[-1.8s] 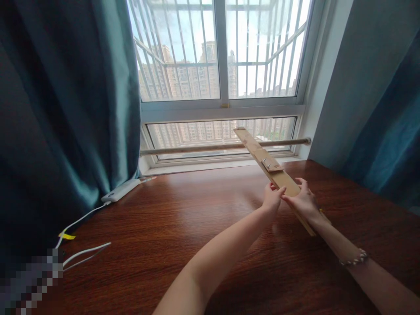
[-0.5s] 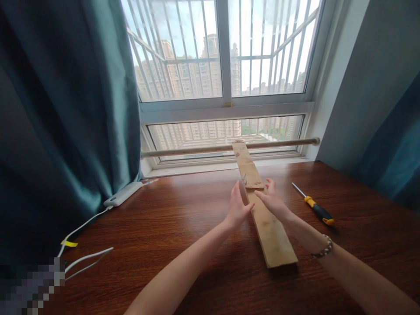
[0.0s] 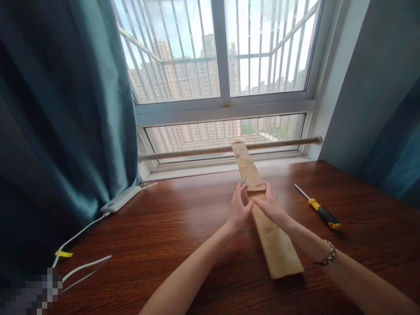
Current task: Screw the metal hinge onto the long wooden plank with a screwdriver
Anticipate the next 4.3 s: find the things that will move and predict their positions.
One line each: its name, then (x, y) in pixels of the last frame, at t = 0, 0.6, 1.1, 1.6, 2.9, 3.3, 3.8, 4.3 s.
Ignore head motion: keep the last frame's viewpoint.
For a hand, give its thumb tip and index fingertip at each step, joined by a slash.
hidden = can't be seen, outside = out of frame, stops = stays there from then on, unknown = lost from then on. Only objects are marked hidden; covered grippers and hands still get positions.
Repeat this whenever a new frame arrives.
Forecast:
small square wooden piece: (254, 184) (245, 183) (231, 187) stops
yellow and black screwdriver: (318, 207) (318, 207) hidden hidden (270, 164) (264, 165) (259, 168) (253, 170)
left hand: (254, 200)/(245, 184) (251, 194)/(239, 181) (240, 190)/(238, 190) (238, 190)/(237, 190) (242, 188)/(239, 186) stops
right hand: (254, 197)/(260, 183) (249, 197)/(249, 178) (295, 193)/(298, 191) unknown

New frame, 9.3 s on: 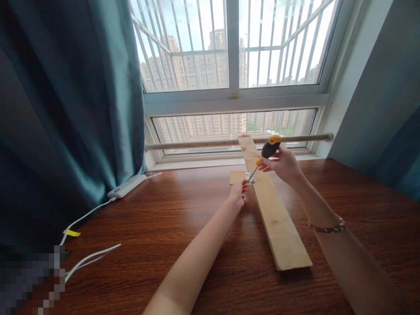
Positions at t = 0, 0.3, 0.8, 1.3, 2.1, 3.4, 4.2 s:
yellow and black screwdriver: (264, 157) (263, 157) (264, 158) (264, 158) (268, 156) (298, 159) (286, 192)
right hand: (256, 158)/(267, 151) (255, 157)/(267, 152) (255, 154)/(272, 150) (255, 155)/(270, 152) (259, 154)/(278, 149) (291, 150)/(301, 152) (275, 178)/(279, 177)

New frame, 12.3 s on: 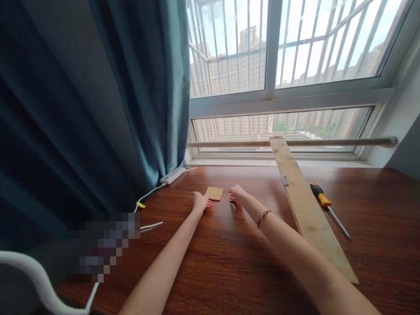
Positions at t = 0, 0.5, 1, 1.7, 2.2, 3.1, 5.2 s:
small dark screw: hidden hidden hidden hidden hidden (230, 187) (222, 193)
left hand: (208, 195)/(203, 194) (229, 196)/(230, 190) (224, 196)/(219, 187) (220, 201)/(216, 201) (225, 194)/(222, 197) (222, 196)/(222, 191) (282, 177)/(286, 180)

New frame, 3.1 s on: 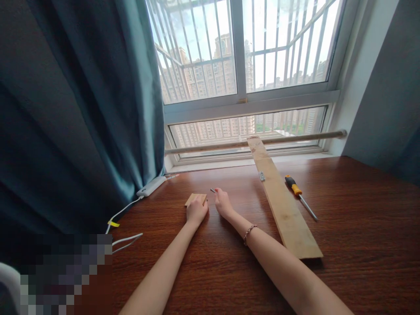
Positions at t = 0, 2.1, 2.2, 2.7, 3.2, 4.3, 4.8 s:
yellow and black screwdriver: (297, 191) (297, 187) (302, 174) (291, 147) (282, 152) stops
small dark screw: (213, 191) (205, 198) stops
left hand: (205, 200)/(205, 196) (260, 174)/(264, 177) (261, 175)/(264, 178) stops
right hand: (216, 195)/(213, 191) (294, 185)/(297, 184) (298, 172)/(302, 175) (287, 145)/(292, 148) (278, 151)/(283, 154) (273, 149)/(283, 144) (273, 148)/(287, 145)

